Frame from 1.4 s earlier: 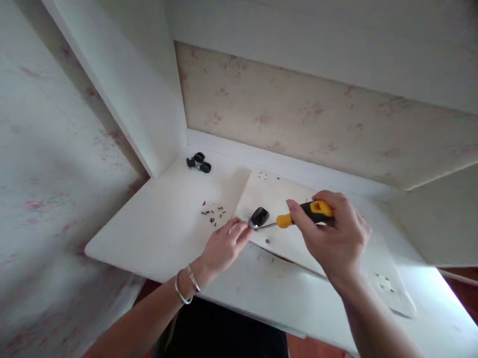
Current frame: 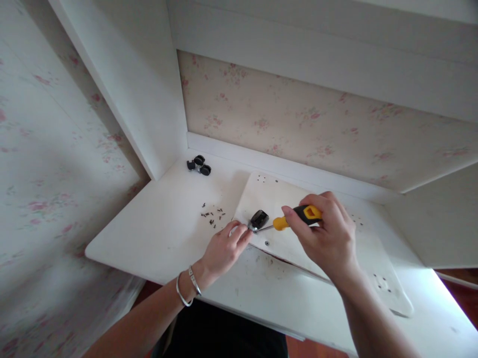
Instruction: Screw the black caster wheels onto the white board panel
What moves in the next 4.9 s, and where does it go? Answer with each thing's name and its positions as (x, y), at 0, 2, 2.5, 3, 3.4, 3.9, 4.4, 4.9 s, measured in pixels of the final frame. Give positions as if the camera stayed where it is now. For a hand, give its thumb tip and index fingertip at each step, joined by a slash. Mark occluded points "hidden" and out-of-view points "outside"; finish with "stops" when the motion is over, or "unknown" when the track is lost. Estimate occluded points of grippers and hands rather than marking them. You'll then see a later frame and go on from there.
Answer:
yellow and black screwdriver: (286, 222) hidden hidden (282, 263) (268, 262) stops
small dark screw: hidden hidden hidden (215, 208) (228, 215) (230, 213) (231, 213) (236, 214)
left hand: (244, 238)/(252, 232) (198, 208)/(199, 210) (205, 204)/(206, 209) (215, 209)/(213, 209) (227, 213)/(227, 212) (229, 214)/(228, 215) (231, 216)/(227, 219) (237, 218)/(234, 221)

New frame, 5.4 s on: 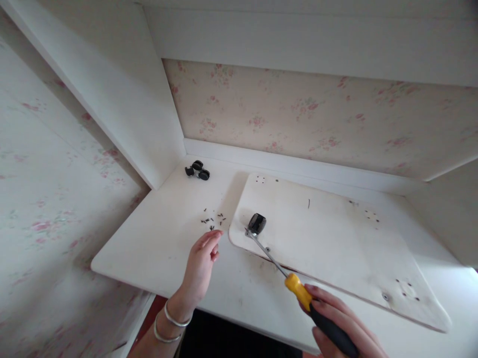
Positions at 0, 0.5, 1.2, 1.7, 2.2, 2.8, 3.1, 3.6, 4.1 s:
yellow and black screwdriver: (284, 279) (307, 284) (294, 269) (292, 265) (276, 245) (247, 217) (249, 217) (254, 215) (254, 212)
small dark screw: (238, 228) (248, 234) (245, 233) (241, 232) (238, 235) hidden hidden hidden hidden
left hand: (221, 235)/(221, 236) (234, 234)/(232, 230) stops

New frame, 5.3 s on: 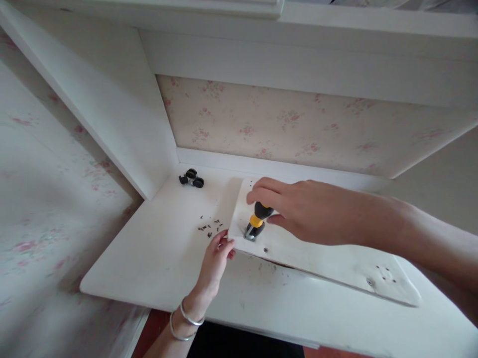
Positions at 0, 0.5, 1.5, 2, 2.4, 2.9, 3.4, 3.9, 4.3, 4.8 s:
right hand: (267, 218)/(251, 205) (256, 219)/(269, 203) (257, 216)/(261, 211) (256, 228)/(246, 208) (256, 228)/(241, 211) (259, 213)/(261, 210) (254, 223)/(243, 207) (258, 217)/(254, 212) (258, 214)/(260, 207) (256, 231)/(241, 214)

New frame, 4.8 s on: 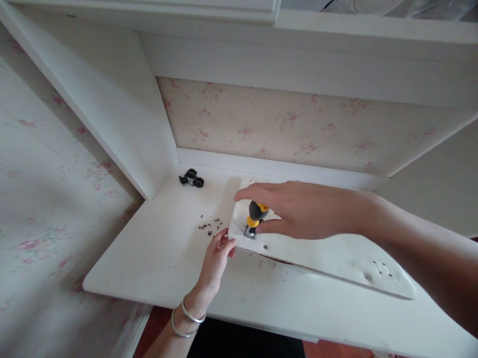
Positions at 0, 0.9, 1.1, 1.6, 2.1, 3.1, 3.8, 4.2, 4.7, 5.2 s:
yellow and black screwdriver: (252, 220) (255, 221) (254, 220) (257, 220) (252, 218) (262, 219) (298, 261) (299, 264) (296, 265) (277, 262)
white board panel: (314, 239) (313, 236) (315, 239) (315, 236) (315, 239) (317, 250) (314, 228) stops
small dark screw: hidden hidden hidden hidden hidden hidden hidden hidden (205, 210) (229, 222)
left hand: (236, 237)/(233, 229) (236, 237)/(233, 229) (235, 237)/(234, 230) (235, 237)/(234, 230) (234, 238)/(234, 230) (235, 237)/(233, 231) (205, 235)/(208, 233) (201, 217)/(200, 218) (205, 211)/(207, 214) (229, 222)/(227, 225)
right hand: (256, 224)/(241, 209) (250, 215)/(258, 206) (252, 226)/(240, 208) (253, 214)/(259, 206) (248, 227)/(246, 199) (264, 217)/(264, 201) (311, 252)/(316, 238) (312, 260)/(317, 249) (315, 269)/(323, 259) (292, 282)/(286, 269)

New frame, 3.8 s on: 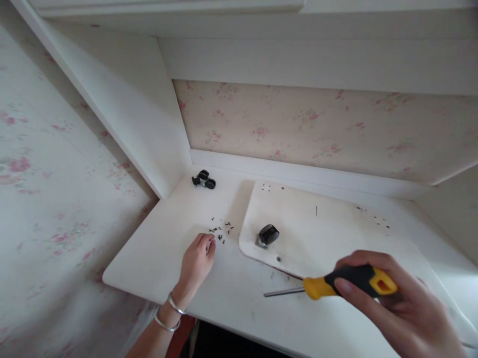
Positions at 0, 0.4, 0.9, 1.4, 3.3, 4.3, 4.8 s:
yellow and black screwdriver: (320, 287) (320, 288) (316, 289) (294, 283) (280, 289) hidden hidden
small dark screw: hidden hidden (216, 215) (240, 230) (240, 227) hidden hidden
left hand: (215, 241)/(218, 239) (212, 221)/(211, 222) (215, 215)/(217, 219) (240, 231)/(238, 234) (243, 229)/(237, 234) (262, 242)/(263, 240) (244, 243)/(240, 239)
right hand: (336, 279)/(344, 262) (337, 287)/(343, 273) (340, 297)/(350, 286) (311, 310)/(305, 292) (288, 313)/(280, 308) unknown

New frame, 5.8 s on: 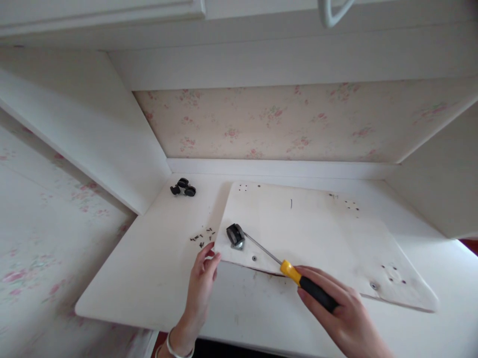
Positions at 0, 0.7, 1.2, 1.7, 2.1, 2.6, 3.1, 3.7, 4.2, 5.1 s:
yellow and black screwdriver: (292, 272) (301, 255) (291, 245) (282, 241) (274, 238) (273, 239) (251, 230) (245, 225) (244, 228) (244, 232)
white board panel: (307, 235) (305, 236) (302, 235) (300, 238) (302, 243) (301, 244) (303, 244) (303, 242) (305, 246) (302, 242)
small dark screw: (245, 234) (247, 238) (245, 241) (243, 245) (241, 249) (238, 255) hidden hidden hidden hidden
left hand: (219, 253)/(214, 244) (217, 256)/(216, 247) (217, 259)/(219, 253) (216, 259)/(220, 255) (215, 262)/(218, 254) (217, 264)/(218, 253) (217, 263)/(218, 253) (223, 266)/(222, 254) (224, 267)/(220, 250) (235, 270)/(216, 243)
right hand: (302, 290)/(294, 271) (316, 264)/(306, 254) (309, 250)/(297, 246) unknown

